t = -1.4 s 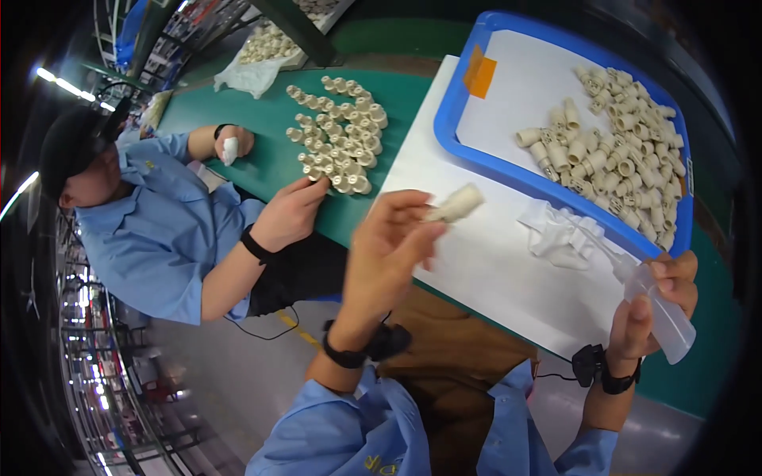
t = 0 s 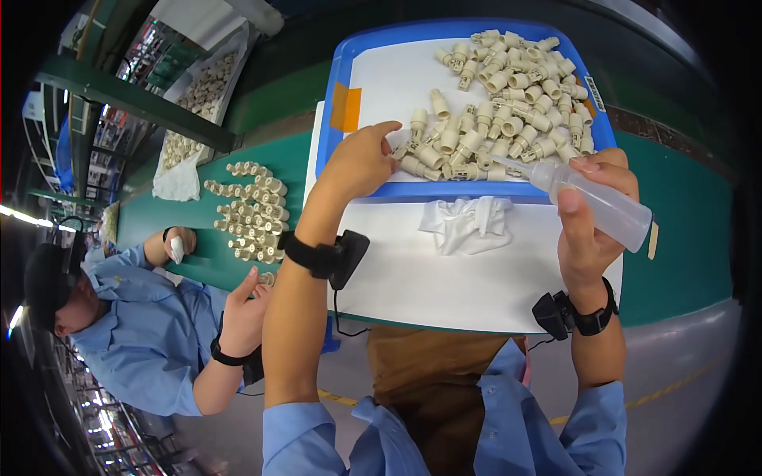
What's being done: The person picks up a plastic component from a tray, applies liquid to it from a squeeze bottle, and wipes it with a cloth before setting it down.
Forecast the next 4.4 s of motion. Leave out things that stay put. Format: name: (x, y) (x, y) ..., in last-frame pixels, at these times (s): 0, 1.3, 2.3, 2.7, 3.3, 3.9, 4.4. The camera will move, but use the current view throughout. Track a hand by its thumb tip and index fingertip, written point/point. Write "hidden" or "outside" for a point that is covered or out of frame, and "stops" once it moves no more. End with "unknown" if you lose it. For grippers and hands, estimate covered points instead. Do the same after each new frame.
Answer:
translucent squeeze bottle: (595, 205) (546, 289) (543, 290) (544, 291) (544, 292) (571, 267) (571, 261)
cream plastic component: (401, 151) (403, 239) (410, 234) (409, 231) (410, 229) (284, 270) (265, 280)
left hand: (399, 160)/(399, 137) (397, 260)/(387, 256) (412, 258)/(390, 248) (405, 254)/(392, 243) (378, 239)/(407, 240) (279, 286)/(274, 278) (258, 286)/(255, 272)
right hand: (560, 192)/(588, 168) (502, 307)/(538, 269) (499, 300)/(530, 272) (499, 299)/(532, 274) (498, 302)/(530, 274) (537, 278)/(567, 239) (541, 269)/(563, 228)

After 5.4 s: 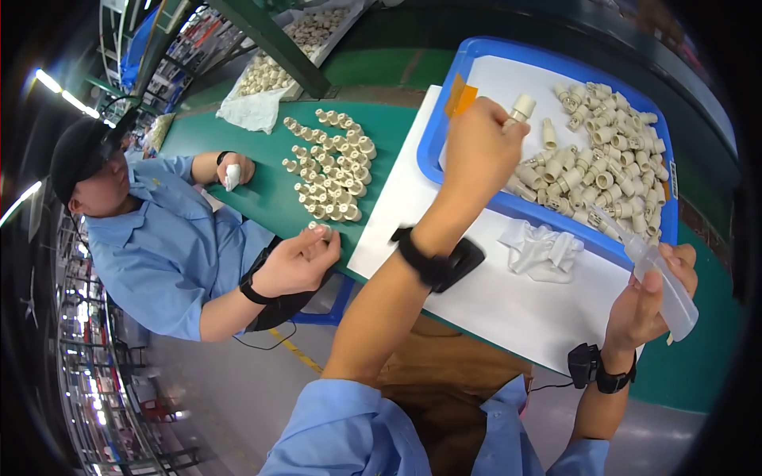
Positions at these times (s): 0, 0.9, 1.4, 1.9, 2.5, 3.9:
translucent squeeze bottle: (663, 289) (611, 320) (613, 318) (614, 319) (610, 315) (656, 278)
cream plastic component: (519, 113) (504, 228) (505, 228) (500, 224) (492, 225) (324, 218)
left hand: (517, 142)/(501, 137) (488, 246)/(487, 238) (493, 247)/(487, 237) (487, 242)/(479, 229) (463, 226)/(487, 236) (515, 170)/(517, 153)
right hand: (649, 275)/(665, 249) (566, 318)/(607, 298) (567, 312)/(606, 295) (567, 312)/(607, 295) (567, 310)/(606, 293) (630, 253)/(660, 243)

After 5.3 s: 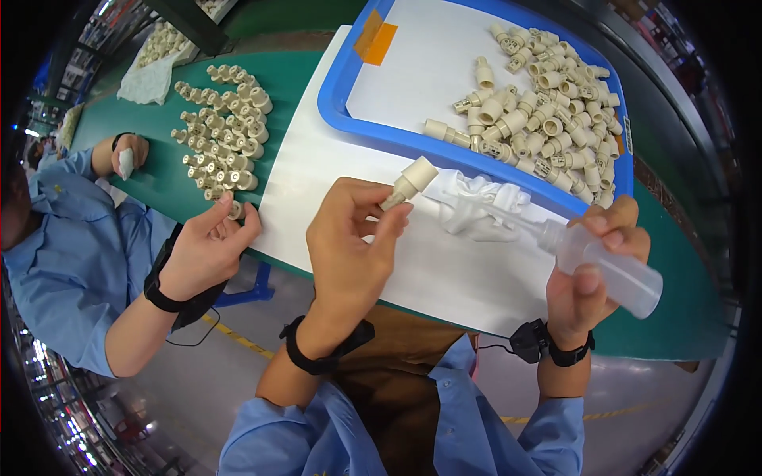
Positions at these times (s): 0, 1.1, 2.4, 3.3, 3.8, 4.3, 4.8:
translucent squeeze bottle: (605, 267) (588, 295) (594, 291) (632, 259) (640, 240) (624, 282) (583, 309)
cream plastic component: (408, 183) (434, 189) (375, 194) (209, 182) (201, 201) stops
cream plastic component: (473, 101) (473, 101) (473, 101) (473, 101) (469, 97) (387, 153) (430, 205)
left hand: (406, 210)/(390, 195) (423, 216)/(409, 202) (334, 207)/(361, 213) (229, 182)/(221, 154) (458, 108)/(449, 93) (371, 182)/(368, 165) (409, 228)/(411, 219)
right hand: (581, 274)/(610, 232) (528, 293)/(579, 271) (555, 293)/(592, 264) (603, 242)/(635, 221) (614, 210)/(645, 202) (587, 270)/(633, 249) (519, 315)/(575, 288)

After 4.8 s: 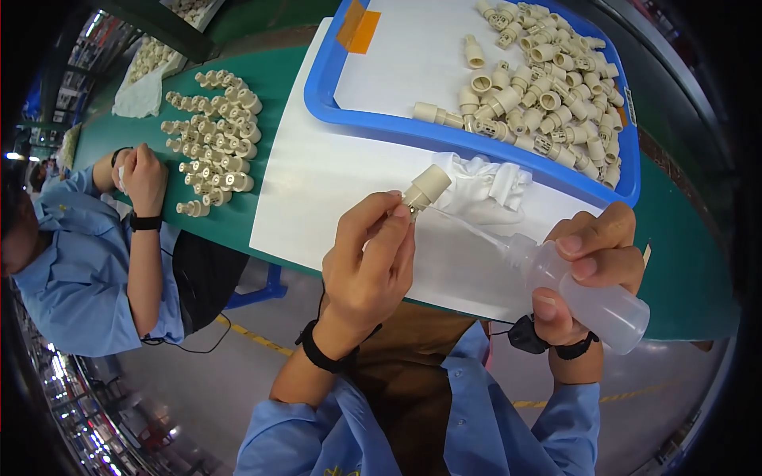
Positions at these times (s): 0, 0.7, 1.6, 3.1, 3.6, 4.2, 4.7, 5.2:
translucent squeeze bottle: (587, 295) hidden (596, 295) (627, 248) (651, 216) (648, 224) (617, 271) (604, 278)
cream plastic component: (423, 192) (420, 183) (419, 178) (214, 230) stops
cream plastic component: (436, 115) (436, 115) (436, 115) (436, 115) (452, 118) (367, 102) (408, 160) (436, 172)
left hand: (403, 217)/(403, 207) (409, 216)/(393, 197) (374, 189)/(402, 193) (200, 231)/(199, 209) (434, 101)/(443, 77) (353, 102)/(357, 90) (398, 187)/(383, 178) (417, 198)/(415, 194)

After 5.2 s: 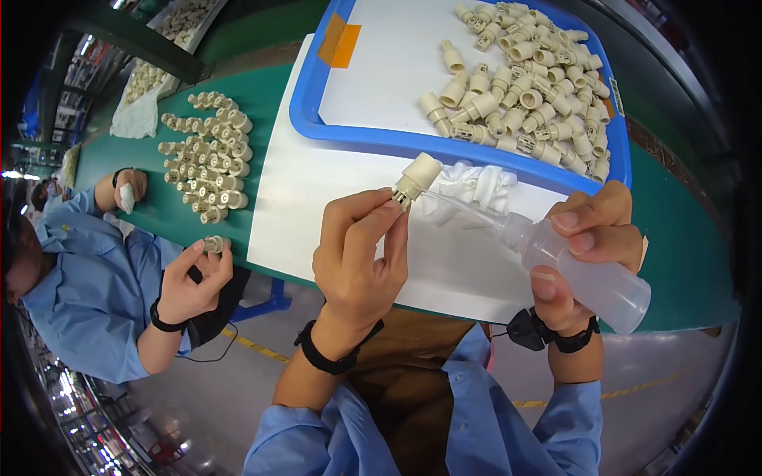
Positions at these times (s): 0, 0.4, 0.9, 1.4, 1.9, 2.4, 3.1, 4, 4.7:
translucent squeeze bottle: (586, 274) (587, 275) (586, 276) (586, 276) (606, 264) (596, 242) (640, 207) (634, 217) (584, 278)
cream plastic component: (414, 181) (411, 178) (408, 175) (410, 175) (273, 203) (194, 228) stops
cream plastic component: (435, 113) (435, 113) (435, 113) (435, 113) (435, 113) (435, 113) (432, 111) (384, 100) (409, 183)
left hand: (399, 207)/(394, 204) (400, 206)/(382, 191) (396, 201)/(379, 185) (360, 183)/(395, 193) (260, 227)/(256, 212) (189, 232)/(187, 219) (421, 116)/(429, 93) (370, 113)/(368, 100) (392, 210)/(387, 207)
right hand: (519, 281)/(572, 250) (518, 275)/(570, 249) (516, 278)/(571, 253) (515, 276)/(569, 252) (573, 274)/(606, 231) (568, 246)/(590, 199) (616, 183)/(642, 165) (601, 199)/(629, 174) (525, 294)/(576, 257)

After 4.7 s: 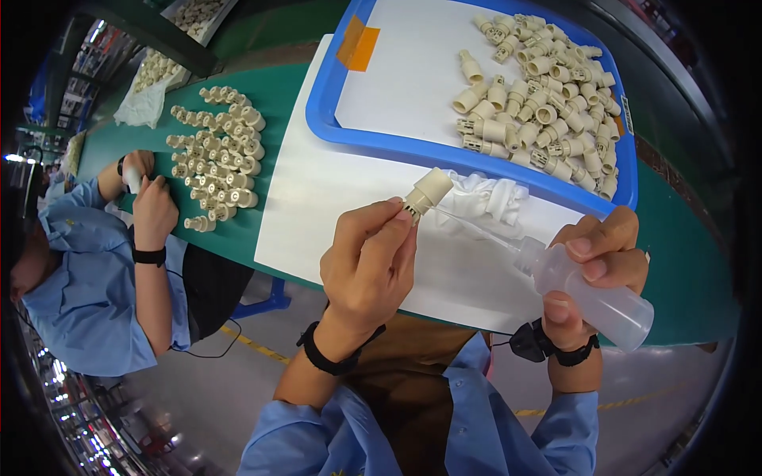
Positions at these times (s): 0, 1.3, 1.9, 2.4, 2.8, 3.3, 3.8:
translucent squeeze bottle: (592, 296) (594, 297) (626, 262) (623, 258) (651, 234) (653, 219) (652, 236)
cream plastic component: (426, 194) (418, 185) (208, 238) (233, 234) stops
cream plastic component: (470, 67) (470, 67) (470, 67) (470, 67) (470, 67) (468, 72) (427, 97)
left hand: (408, 219)/(405, 217) (375, 194)/(404, 201) (203, 251)/(197, 239) (225, 239)/(225, 224) (355, 191)/(350, 163) (455, 59)/(466, 52) (408, 121)/(405, 105)
right hand: (536, 309)/(585, 276) (531, 293)/(586, 271) (615, 270)/(630, 226) (601, 255)/(621, 213) (640, 222)/(654, 194) (633, 191)/(653, 177) (624, 214)/(650, 195)

